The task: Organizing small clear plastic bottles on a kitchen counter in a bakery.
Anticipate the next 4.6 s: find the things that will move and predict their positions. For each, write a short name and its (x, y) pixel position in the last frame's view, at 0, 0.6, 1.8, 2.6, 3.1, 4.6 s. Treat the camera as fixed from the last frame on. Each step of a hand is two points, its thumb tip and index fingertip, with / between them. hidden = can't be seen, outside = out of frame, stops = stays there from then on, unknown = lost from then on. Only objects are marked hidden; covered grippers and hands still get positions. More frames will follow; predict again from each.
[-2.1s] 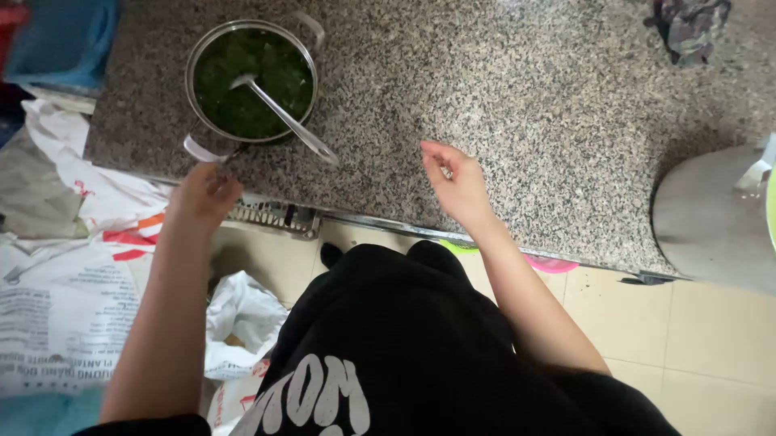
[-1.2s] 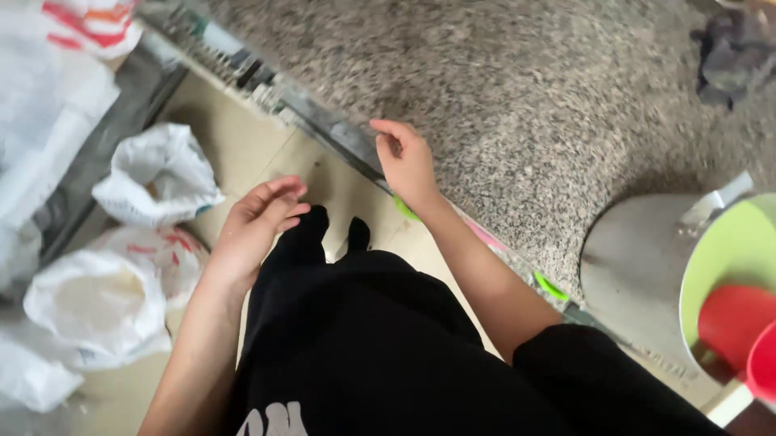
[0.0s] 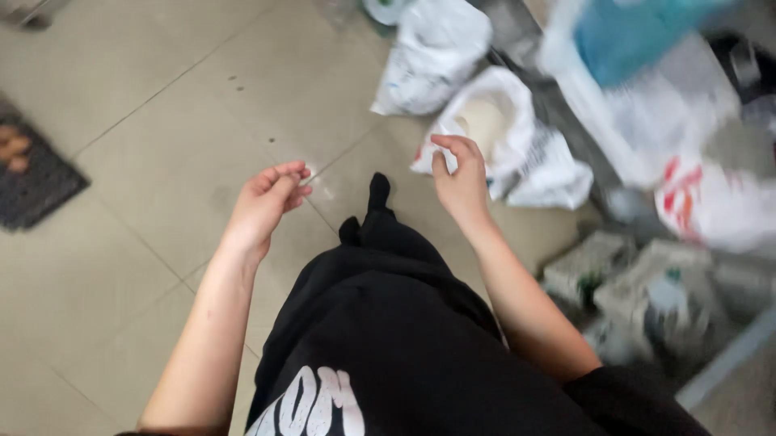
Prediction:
large clear plastic bag of bottles: (337, 12) (337, 12) outside outside outside outside
left hand: (292, 175)/(303, 167) outside outside outside outside outside
right hand: (438, 154)/(435, 139) outside outside outside outside outside

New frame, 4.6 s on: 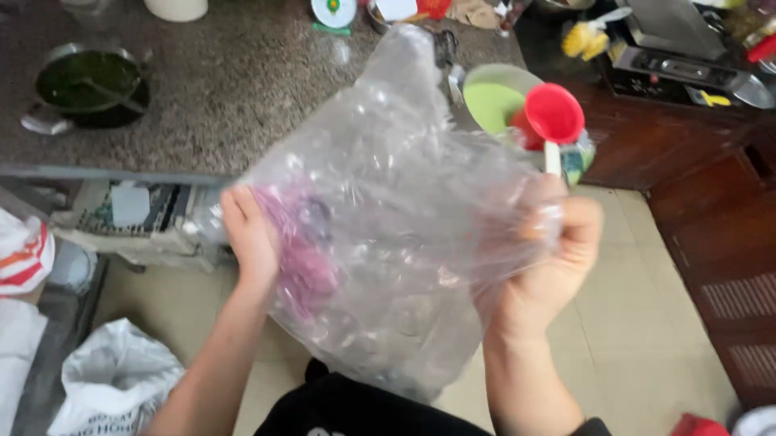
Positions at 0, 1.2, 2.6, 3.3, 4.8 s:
large clear plastic bag of bottles: (382, 230) (294, 41) (284, 74) (288, 77) (279, 89)
large metal pot of green liquid: (507, 111) (507, 111) (507, 111) (507, 111) (534, 107)
left hand: (240, 189)/(253, 198) outside (284, 72)/(267, 11) (347, 78)/(336, 50) (501, 101)/(491, 94)
right hand: (524, 208)/(536, 233) (344, 62)/(341, 57) (336, 84)/(370, 34) (472, 165)/(463, 166) (563, 110)/(533, 116)

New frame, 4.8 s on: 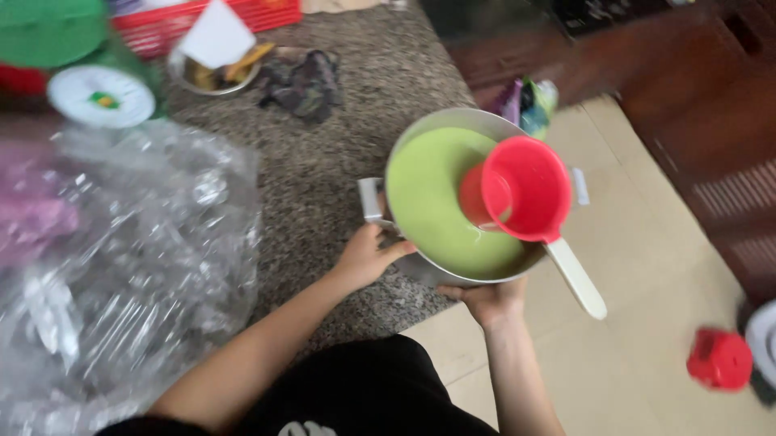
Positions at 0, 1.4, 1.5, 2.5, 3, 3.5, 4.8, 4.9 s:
small clear plastic bottle: hidden (40, 376) (58, 380) (218, 204) (207, 191) stops
small clear plastic bottle: hidden (142, 302) (184, 280) (249, 188) (238, 178) stops
left hand: (414, 244)/(395, 212) (102, 387)/(19, 363) (115, 381)/(45, 349) (225, 221)/(198, 186) (228, 225)/(178, 196) (213, 260)/(196, 232) (168, 308)/(94, 286) (161, 306)/(97, 289)
right hand: (516, 238)/(471, 232) (147, 310)/(140, 279) (194, 293)/(190, 263) (238, 196)/(260, 176) (276, 220)/(301, 190) (361, 236)/(381, 230) (208, 287)/(205, 278) (203, 293)/(199, 286)

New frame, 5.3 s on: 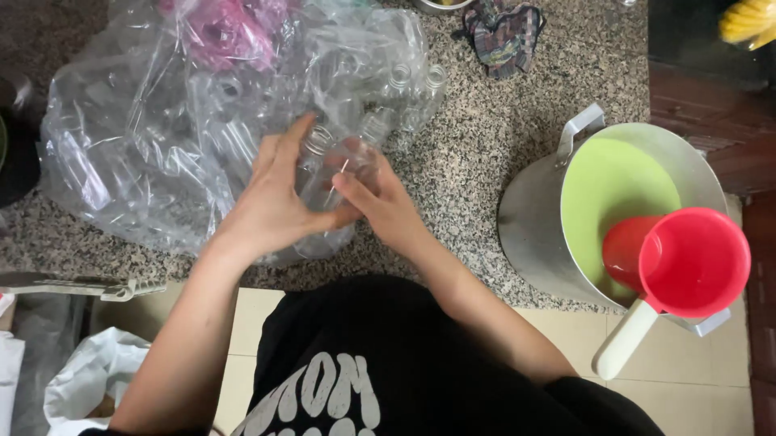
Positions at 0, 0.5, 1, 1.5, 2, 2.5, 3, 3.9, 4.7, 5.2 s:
small clear plastic bottle: (310, 160) (405, 148) (435, 157) (440, 156) stops
small clear plastic bottle: (348, 167) (496, 155) (478, 158) (488, 161) (516, 158) (477, 177) (472, 172) (480, 172) (487, 180) (499, 174)
left hand: (351, 220)/(301, 112) (418, 166)/(396, 111) (431, 176)/(433, 129) (440, 182)/(428, 126) (448, 176)/(458, 175) (409, 184)/(433, 181) (424, 196)/(434, 192) (437, 196)/(455, 193) (446, 208)/(452, 181) (397, 182)/(394, 142)
right hand: (345, 177)/(348, 143) (456, 176)/(487, 141) (442, 185)/(482, 147) (453, 185)/(489, 159) (477, 195)/(503, 150) (457, 204)/(461, 160) (444, 198)/(458, 160) (456, 198)/(468, 161) (447, 204)/(469, 163) (462, 192)/(496, 161)

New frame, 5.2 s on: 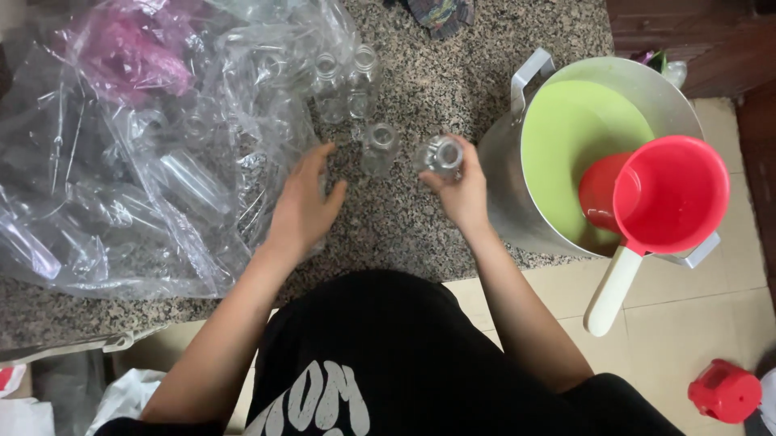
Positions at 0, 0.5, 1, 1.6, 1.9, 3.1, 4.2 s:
large clear plastic bag of bottles: (158, 143) (158, 143) (158, 143) (158, 143) (158, 143) (158, 143) (135, 165)
small clear plastic bottle: (380, 149) (387, 141) (416, 99) (403, 81) stops
small clear plastic bottle: (439, 157) (423, 144) (450, 98) (442, 78) (428, 77) (437, 75) (437, 75)
left hand: (344, 185)/(331, 144) (382, 158)/(367, 124) (408, 130)/(391, 104) (371, 160)/(344, 142) (336, 127)/(301, 99) (231, 188)/(150, 160) (228, 277)/(155, 250)
right hand: (420, 176)/(447, 136) (398, 172)/(427, 130) (415, 128)/(453, 101) (412, 110)/(445, 85) (404, 112)/(433, 82) (351, 177)/(352, 160) (188, 117)/(173, 54)

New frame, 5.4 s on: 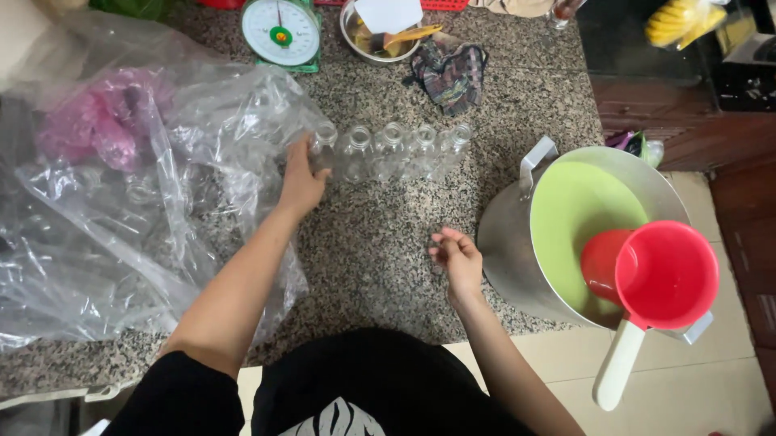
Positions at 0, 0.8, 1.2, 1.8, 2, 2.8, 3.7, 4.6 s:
small clear plastic bottle: hidden hidden hidden (201, 255) (211, 265) (404, 207) (430, 182) (426, 182)
small clear plastic bottle: hidden hidden hidden (233, 275) (245, 296) (445, 222) (460, 187) (458, 179)
left hand: (328, 172)/(311, 136) (237, 239)/(190, 222) (199, 186)/(149, 172) (248, 285)/(215, 261) (260, 303)/(226, 276) (410, 224)/(411, 190) (430, 201)/(426, 164) (243, 236)/(237, 220)
right hand: (449, 237)/(444, 231) (392, 235)/(385, 228) (405, 242)/(398, 234) (361, 257)/(353, 246) (302, 294)/(304, 251) (430, 237)/(448, 206) (441, 205)/(463, 182) (409, 243)/(411, 237)

